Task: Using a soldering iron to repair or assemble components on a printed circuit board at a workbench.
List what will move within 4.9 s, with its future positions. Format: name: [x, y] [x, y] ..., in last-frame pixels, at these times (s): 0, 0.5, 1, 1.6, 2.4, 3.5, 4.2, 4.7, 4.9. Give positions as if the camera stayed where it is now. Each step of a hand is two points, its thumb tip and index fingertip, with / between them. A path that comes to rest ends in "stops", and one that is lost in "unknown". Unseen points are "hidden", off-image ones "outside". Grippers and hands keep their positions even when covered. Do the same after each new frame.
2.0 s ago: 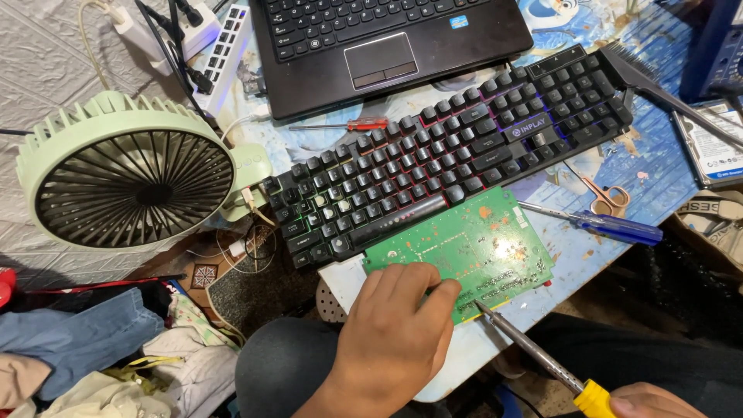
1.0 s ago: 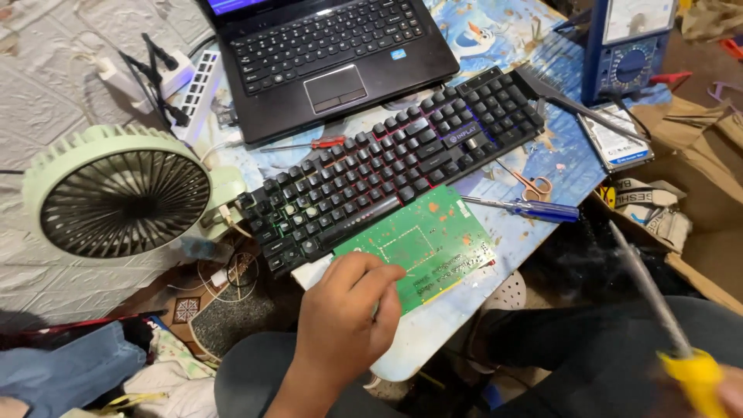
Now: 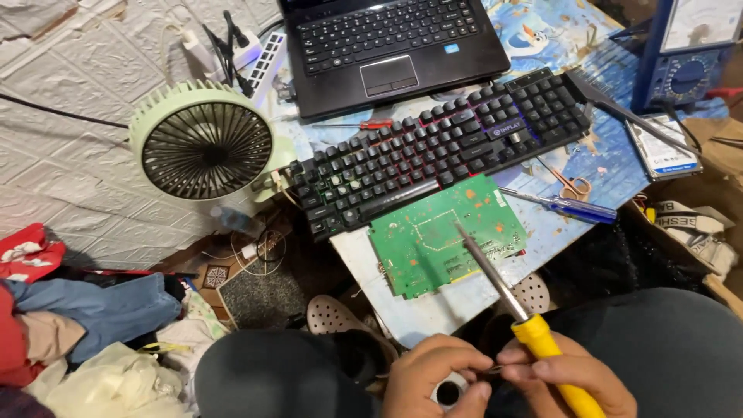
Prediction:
yellow-handled soldering iron: [522, 316] [522, 319] [513, 310] [563, 266] [580, 331] [544, 347] [537, 345] stops
green circuit board: [447, 236] [447, 236] [447, 236] [447, 236] [468, 240] stops
small white spool of solder wire: [449, 391] [423, 389] [444, 379] hidden hidden hidden hidden hidden hidden
left hand: [485, 379]/[488, 360] [460, 381]/[468, 371] [484, 355]/[483, 342] [398, 314]/[406, 320] [430, 276]/[433, 270] [434, 271]/[444, 271] stops
right hand: [515, 370]/[530, 370] [525, 377]/[537, 370] [509, 358]/[516, 360] [535, 325]/[553, 303] [625, 400]/[610, 343] [595, 397]/[573, 357] [584, 396]/[567, 356] [572, 387]/[559, 363] [579, 393]/[563, 358]

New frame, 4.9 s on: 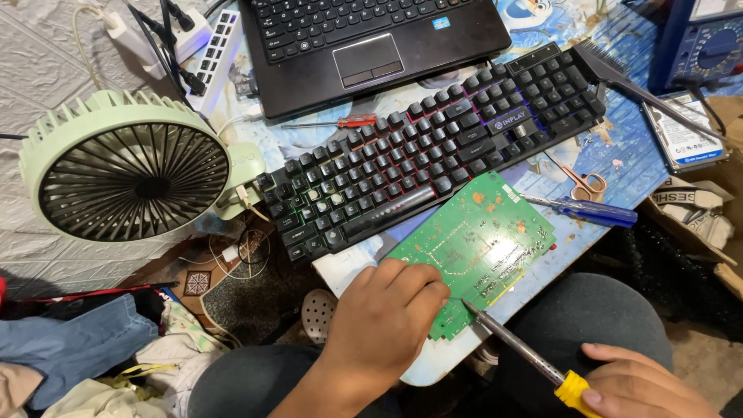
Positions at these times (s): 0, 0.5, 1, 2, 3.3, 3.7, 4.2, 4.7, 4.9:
left hand: [427, 294]/[441, 293] [429, 294]/[441, 292] [428, 295]/[443, 291] [418, 292]/[438, 288] [426, 293]/[444, 289] [437, 298]/[437, 289] [435, 281]/[437, 281] [426, 284]/[437, 283] [419, 285]/[438, 284]
right hand: outside/[581, 385] [571, 408]/[568, 396] [584, 413]/[568, 401] [589, 409]/[577, 400] [578, 408]/[567, 397] stops

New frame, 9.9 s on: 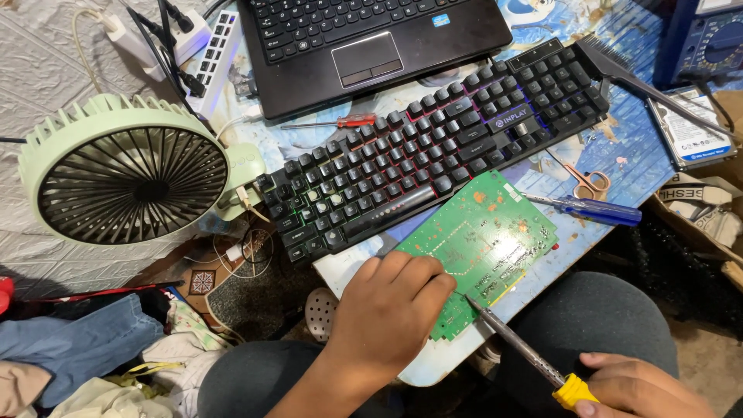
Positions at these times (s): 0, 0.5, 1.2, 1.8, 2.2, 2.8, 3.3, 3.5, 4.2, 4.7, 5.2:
yellow-handled soldering iron: [547, 370] [555, 367] [553, 367] [565, 357] [561, 362] [569, 357] [574, 351] [578, 353] [567, 359] [561, 364] [560, 362]
right hand: [576, 402]/[573, 400] [596, 411]/[583, 393] outside/[588, 387] [626, 398]/[607, 355] [619, 410]/[601, 366] [633, 397]/[610, 355] [628, 380]/[609, 340] [634, 381]/[613, 342] outside/[616, 373] outside/[602, 380] outside/[601, 375]

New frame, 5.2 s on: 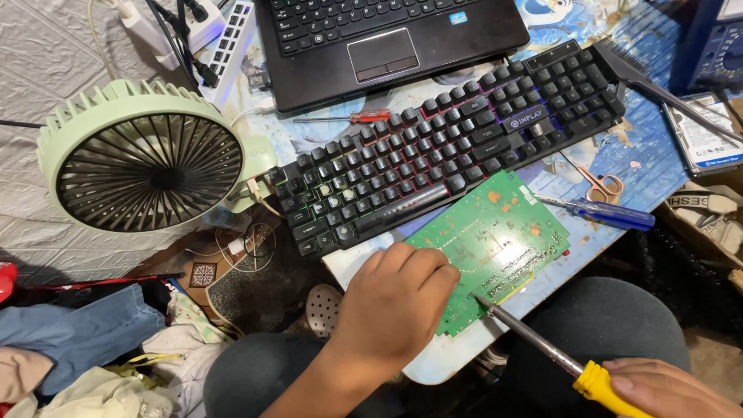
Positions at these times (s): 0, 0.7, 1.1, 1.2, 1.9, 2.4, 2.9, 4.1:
yellow-handled soldering iron: [567, 363] [578, 362] [602, 354] [615, 350] [687, 325] [687, 340] [612, 369] [566, 376]
right hand: outside/[608, 377] [643, 409]/[630, 368] unknown

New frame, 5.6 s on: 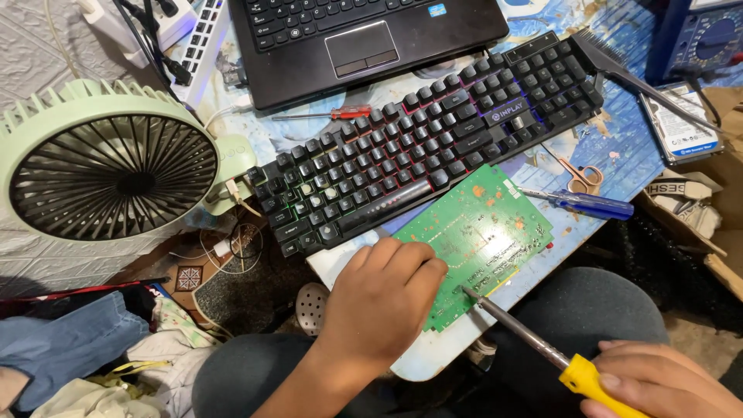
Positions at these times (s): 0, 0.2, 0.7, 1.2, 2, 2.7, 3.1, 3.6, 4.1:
yellow-handled soldering iron: [557, 360] [562, 361] [556, 359] [557, 357] [568, 356] [578, 354] [572, 355] stops
right hand: [586, 409]/[597, 371] [589, 410]/[605, 374] [584, 408]/[597, 370] [585, 404]/[597, 367] [587, 395]/[603, 351] [607, 397]/[618, 353] [599, 393]/[611, 358] [593, 392]/[604, 355] [589, 392]/[602, 355]

